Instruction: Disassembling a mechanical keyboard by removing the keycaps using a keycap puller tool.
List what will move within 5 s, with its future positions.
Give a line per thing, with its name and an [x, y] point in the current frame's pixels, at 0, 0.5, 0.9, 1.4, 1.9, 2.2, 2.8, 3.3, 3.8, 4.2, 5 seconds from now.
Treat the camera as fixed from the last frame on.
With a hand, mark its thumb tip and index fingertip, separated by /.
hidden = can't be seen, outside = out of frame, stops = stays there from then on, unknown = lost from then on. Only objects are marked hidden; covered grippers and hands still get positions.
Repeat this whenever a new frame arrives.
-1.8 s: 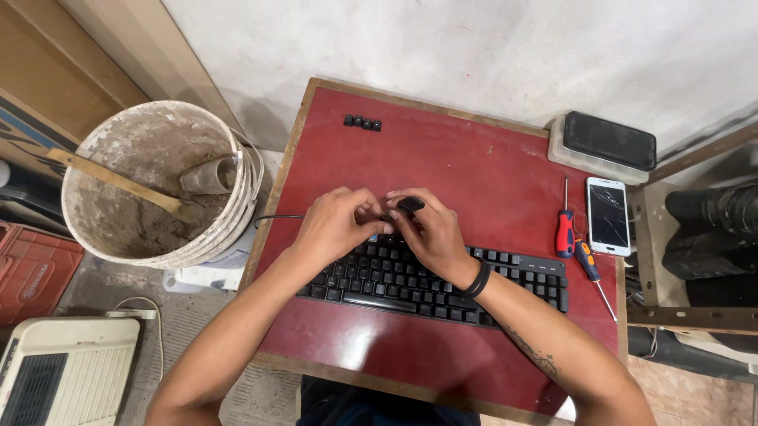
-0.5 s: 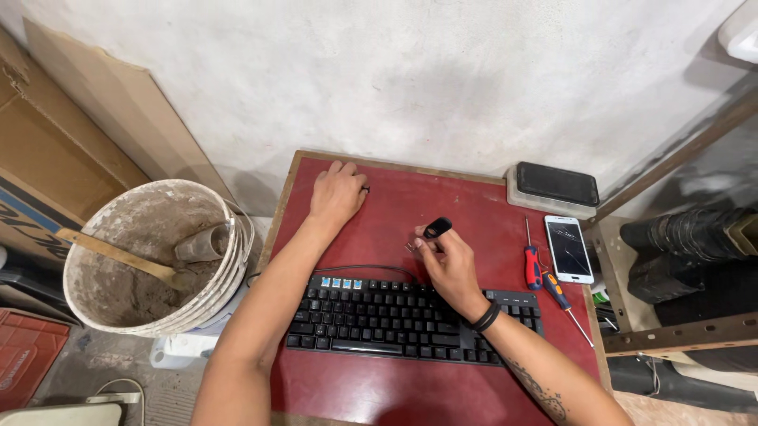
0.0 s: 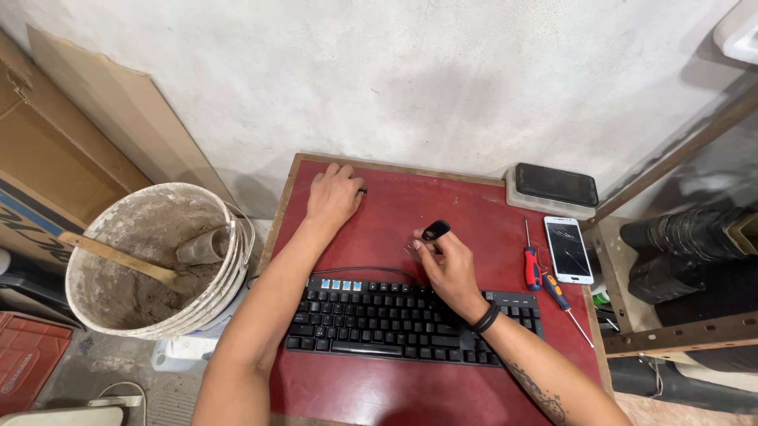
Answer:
black keycap puller: [432, 233] [429, 227] [384, 261] [376, 277] [394, 260] [404, 258] [424, 245] [421, 245] [418, 245] [409, 252] [425, 235]
black keycap: hidden hidden hidden [362, 288] [365, 284] [372, 275] [384, 258] [383, 258] [381, 260] [378, 264] [368, 240]
left hand: [360, 195]/[360, 188] [356, 221]/[355, 215] [355, 289]/[358, 284] [355, 292]/[357, 288] [364, 297]/[363, 274] [371, 283]/[369, 267] [362, 284]/[363, 279] [366, 286]/[365, 286] [364, 282]/[367, 278] [373, 274]/[373, 258] [366, 245]/[364, 240]
right hand: [418, 243]/[416, 237] [416, 241]/[416, 226] [376, 275]/[370, 268] [370, 280]/[365, 279] [379, 274]/[374, 267] [382, 271]/[381, 264] [397, 252]/[399, 249] [395, 253]/[398, 249] [394, 254]/[395, 249] [388, 257]/[390, 251] [406, 243]/[405, 240]

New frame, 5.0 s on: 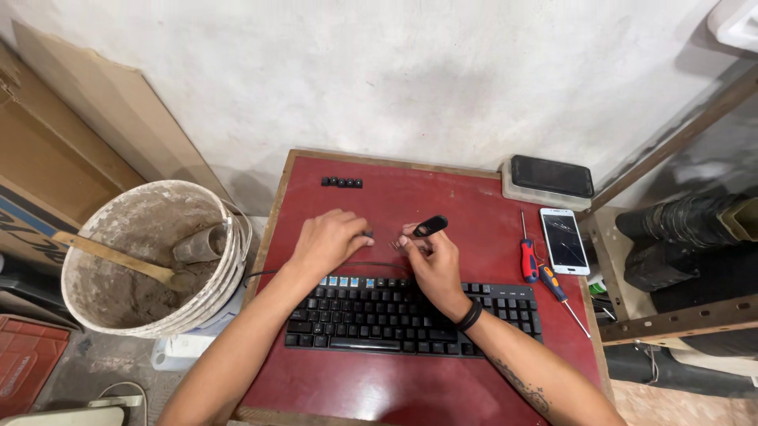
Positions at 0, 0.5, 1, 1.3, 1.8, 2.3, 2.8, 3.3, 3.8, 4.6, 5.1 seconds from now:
black keycap puller: [425, 228] [422, 233] [424, 231] [433, 219] [399, 256] [388, 275] [409, 264] [418, 257] [432, 246] stops
black keycap: [368, 234] [372, 201] [368, 186] stops
black keycap: [380, 283] [380, 283] [380, 283] [380, 283] [380, 283] [380, 283] [383, 279] [385, 274] [395, 261] stops
left hand: [366, 240]/[364, 235] [367, 204]/[366, 202] [367, 191]/[365, 184] [360, 198]/[359, 184] [372, 285]/[372, 281] [368, 291]/[369, 287] [369, 292]/[369, 286] [384, 282]/[382, 270] [381, 274]/[384, 258] [375, 286]/[381, 285] [378, 288]/[377, 284]
right hand: [406, 237]/[405, 233] [403, 242]/[403, 238] [402, 240]/[401, 234] [415, 234]/[417, 212] [390, 267]/[383, 263] [382, 277]/[374, 274] [392, 270]/[384, 268] [396, 266]/[393, 263] [409, 255]/[405, 251] stops

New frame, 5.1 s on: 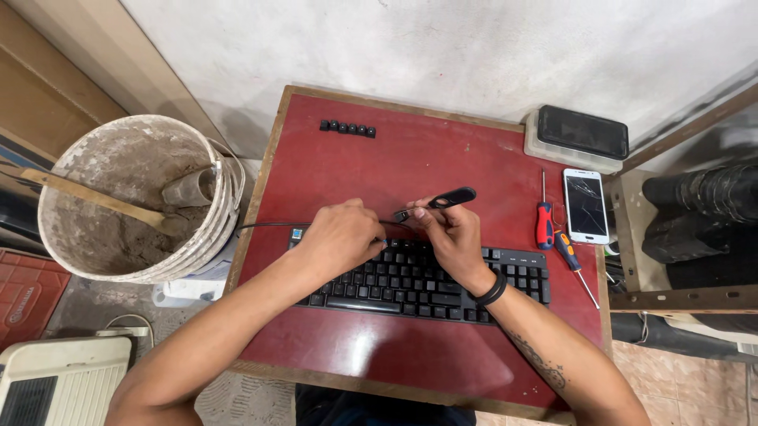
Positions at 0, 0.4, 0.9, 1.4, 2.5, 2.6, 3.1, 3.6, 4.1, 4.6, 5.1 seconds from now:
black keycap puller: [443, 201] [442, 201] [442, 201] [431, 207] [464, 188] [460, 188] [461, 192] [460, 187] [442, 197] [409, 223] [407, 240]
black keycap: [400, 215] [400, 215] [400, 217] [398, 218] [375, 173] [379, 169] [385, 133] [379, 135] stops
left hand: [378, 246]/[378, 241] [378, 245]/[378, 242] [378, 244]/[377, 240] [389, 226]/[389, 213] [367, 177]/[370, 173] [371, 174]/[372, 172] [381, 140]/[378, 135] [380, 143]/[377, 132] [388, 241]/[391, 233] [380, 242]/[383, 239] [380, 243]/[380, 241]
right hand: [416, 209]/[413, 204] [417, 209]/[414, 204] [417, 209]/[414, 204] [409, 212]/[407, 205] [445, 197]/[444, 191] [442, 198]/[440, 192] [439, 200]/[439, 193] [440, 197]/[439, 188] [430, 210]/[426, 203] [400, 236]/[394, 230] [400, 239]/[392, 236]

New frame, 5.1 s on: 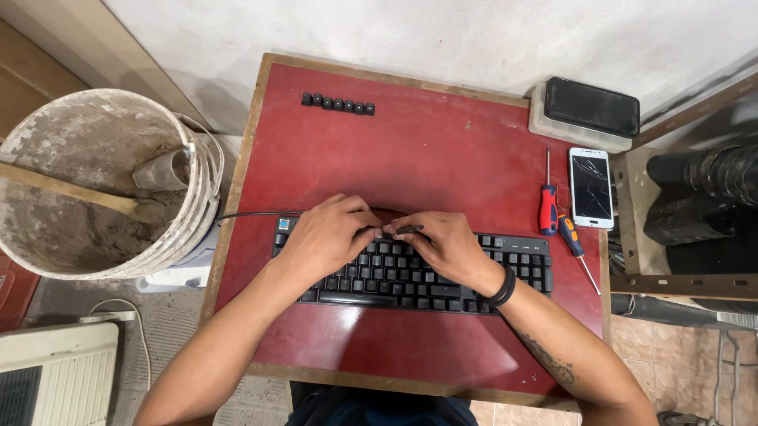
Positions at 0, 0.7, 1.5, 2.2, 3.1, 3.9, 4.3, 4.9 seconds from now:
black keycap puller: [405, 230] [440, 204] [461, 190] [457, 192] [448, 205] [456, 195] [456, 195] [469, 178]
black keycap: [387, 234] [400, 225] [411, 209] [408, 210] [413, 209] [377, 141] [384, 117] [379, 112]
left hand: [376, 232]/[375, 229] [391, 236]/[395, 217] [386, 235]/[389, 227] [384, 224]/[382, 214] [405, 218]/[404, 204] [372, 146]/[372, 142] [381, 121]/[377, 113] [373, 148]/[371, 137]
right hand: [398, 229]/[389, 225] [411, 220]/[409, 212] [428, 203]/[427, 198] [426, 204]/[425, 198] [424, 208]/[425, 201] [433, 199]/[434, 195] [431, 201]/[433, 195] [443, 192]/[434, 186]

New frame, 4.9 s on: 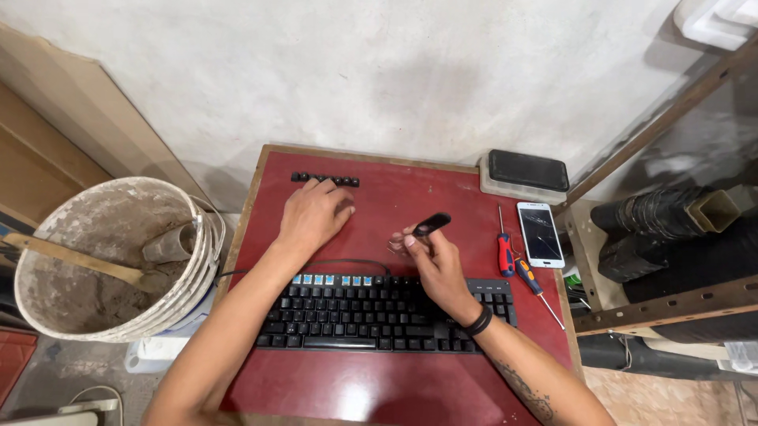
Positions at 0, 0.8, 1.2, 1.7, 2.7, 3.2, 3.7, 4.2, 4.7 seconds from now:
black keycap puller: [425, 227] [385, 271] [389, 276] [404, 266] [408, 256] [413, 246] [410, 249] [412, 248] [417, 232]
black keycap: [378, 280] [378, 280] [378, 280] [378, 281] [385, 273] [354, 217] [369, 189] [364, 186] [363, 185]
left hand: [350, 211]/[348, 202] [365, 283]/[363, 281] [365, 283]/[363, 282] [366, 282]/[365, 281] [378, 282]/[377, 272] [349, 223]/[350, 218] [366, 194]/[364, 188] [361, 194]/[359, 185] [376, 280]/[377, 270]
right hand: [405, 239]/[398, 236] [379, 272]/[373, 271] [383, 274]/[373, 274] [392, 269]/[383, 268] [395, 258]/[388, 254] [398, 253]/[395, 246] [395, 258]/[391, 252] [397, 257]/[392, 251] [402, 250]/[397, 239]

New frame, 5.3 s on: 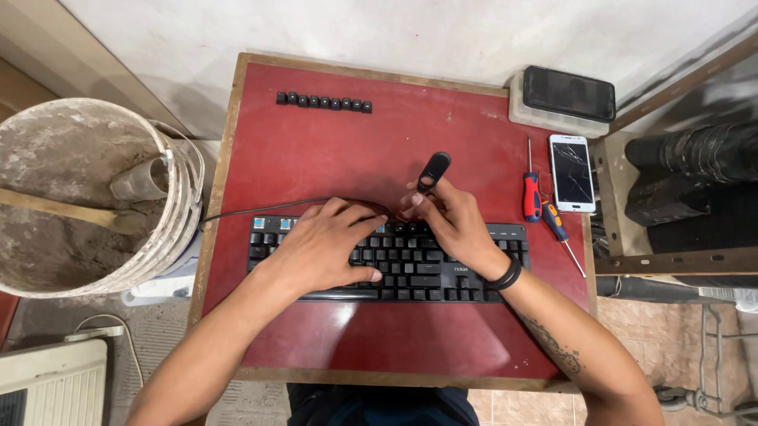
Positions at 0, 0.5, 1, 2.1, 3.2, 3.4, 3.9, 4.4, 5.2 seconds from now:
black keycap puller: [429, 179] [412, 199] [401, 227] [434, 201] [449, 187] [446, 191] [441, 197] [442, 197] [463, 166]
black keycap: [392, 227] [392, 227] [392, 227] [404, 212] [369, 162] [360, 144] [385, 117] [385, 108] [383, 109]
left hand: [381, 278]/[380, 223] [376, 237]/[373, 221] [377, 222]/[372, 218] [399, 224]/[404, 190] [363, 172]/[366, 164] [353, 152]/[356, 143] [380, 123]/[378, 117] [377, 116]/[373, 111] [381, 176]/[382, 162]
right hand: [414, 196]/[405, 188] [403, 210]/[394, 207] [397, 227]/[389, 224] [419, 204]/[416, 198] [432, 193]/[429, 187] [430, 196]/[427, 191] [429, 199]/[424, 197] [428, 201]/[424, 197] [442, 189]/[440, 180]

